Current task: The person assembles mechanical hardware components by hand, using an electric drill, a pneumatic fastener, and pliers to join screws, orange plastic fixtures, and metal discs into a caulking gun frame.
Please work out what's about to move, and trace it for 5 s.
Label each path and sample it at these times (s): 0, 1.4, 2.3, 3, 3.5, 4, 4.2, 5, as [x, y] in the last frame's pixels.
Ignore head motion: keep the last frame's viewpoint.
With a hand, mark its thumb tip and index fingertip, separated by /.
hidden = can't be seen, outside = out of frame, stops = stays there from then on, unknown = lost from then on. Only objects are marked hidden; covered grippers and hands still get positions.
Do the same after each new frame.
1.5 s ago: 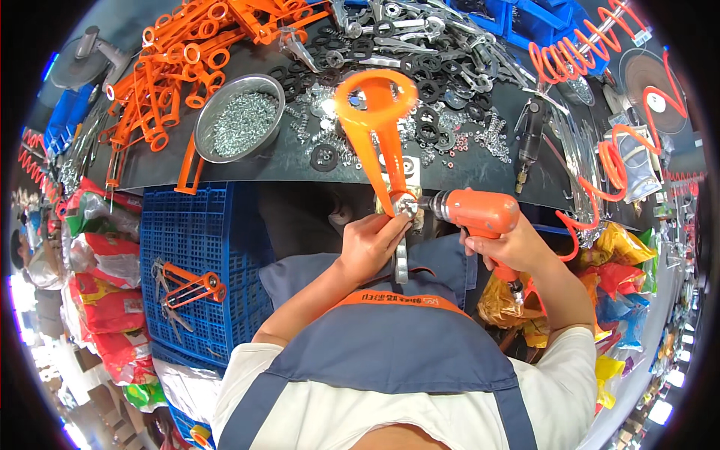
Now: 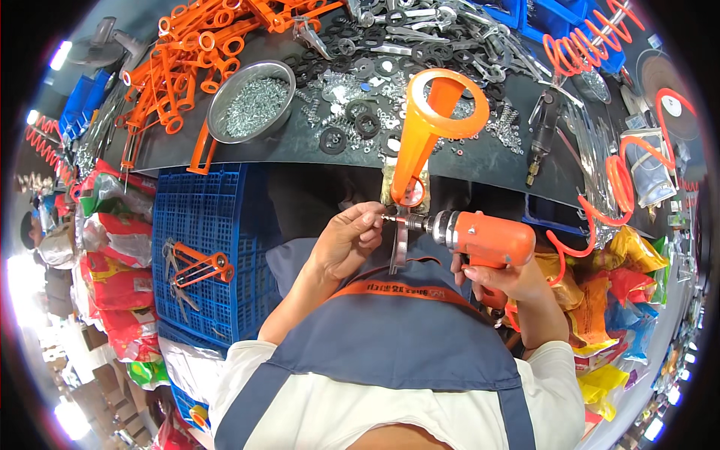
orange caulking gun frame: [421, 144] [446, 161] [416, 147] [423, 147] [237, 167] [395, 155] [413, 147] [400, 146]
orange pistol-grip drill: [486, 244] [470, 205] [557, 172] [567, 179] stops
left hand: [368, 210]/[377, 211] [417, 213]/[403, 177] [381, 200]/[394, 116] [422, 181]/[417, 170] [216, 192]/[285, 150] [415, 200]/[410, 171] [422, 198]/[417, 167] [414, 191]/[412, 168]
right hand: [467, 272]/[459, 231] [471, 231]/[460, 205] [568, 182]/[565, 168] [392, 213]/[378, 224] [403, 217]/[398, 239] [404, 158]/[415, 142] [443, 142]/[442, 129] [529, 129]/[524, 123]

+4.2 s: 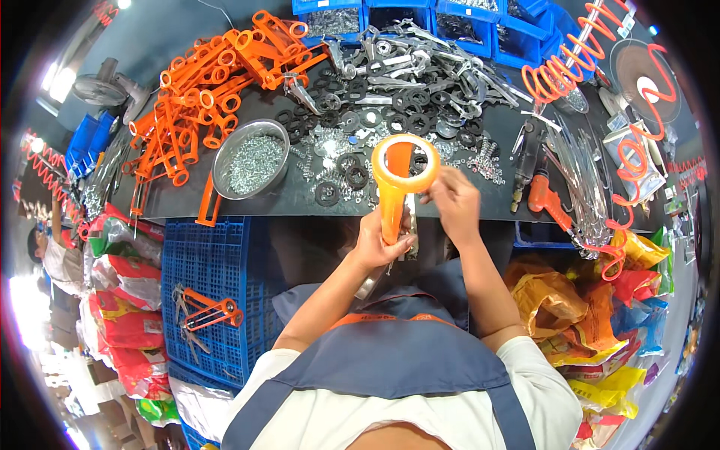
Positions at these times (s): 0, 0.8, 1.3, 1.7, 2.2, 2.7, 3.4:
orange caulking gun frame: [396, 197] [385, 196] [389, 200] [393, 189] [394, 187] [396, 204] [306, 196]
black pneumatic screwdriver: [526, 159] [517, 154] [476, 149] [466, 152] [590, 75] [439, 57] [510, 143]
left hand: [412, 240]/[405, 212] [404, 234]/[401, 213] [408, 238]/[403, 218] [412, 229]/[403, 210] [413, 231]/[406, 210] [414, 237]/[406, 215] [343, 218]/[357, 213]
right hand: [425, 187]/[424, 174] [509, 158]/[505, 153] [449, 156]/[460, 141] [440, 163]/[448, 154] [556, 31]/[548, 15] [385, 97]/[387, 75] [502, 148]/[517, 143]

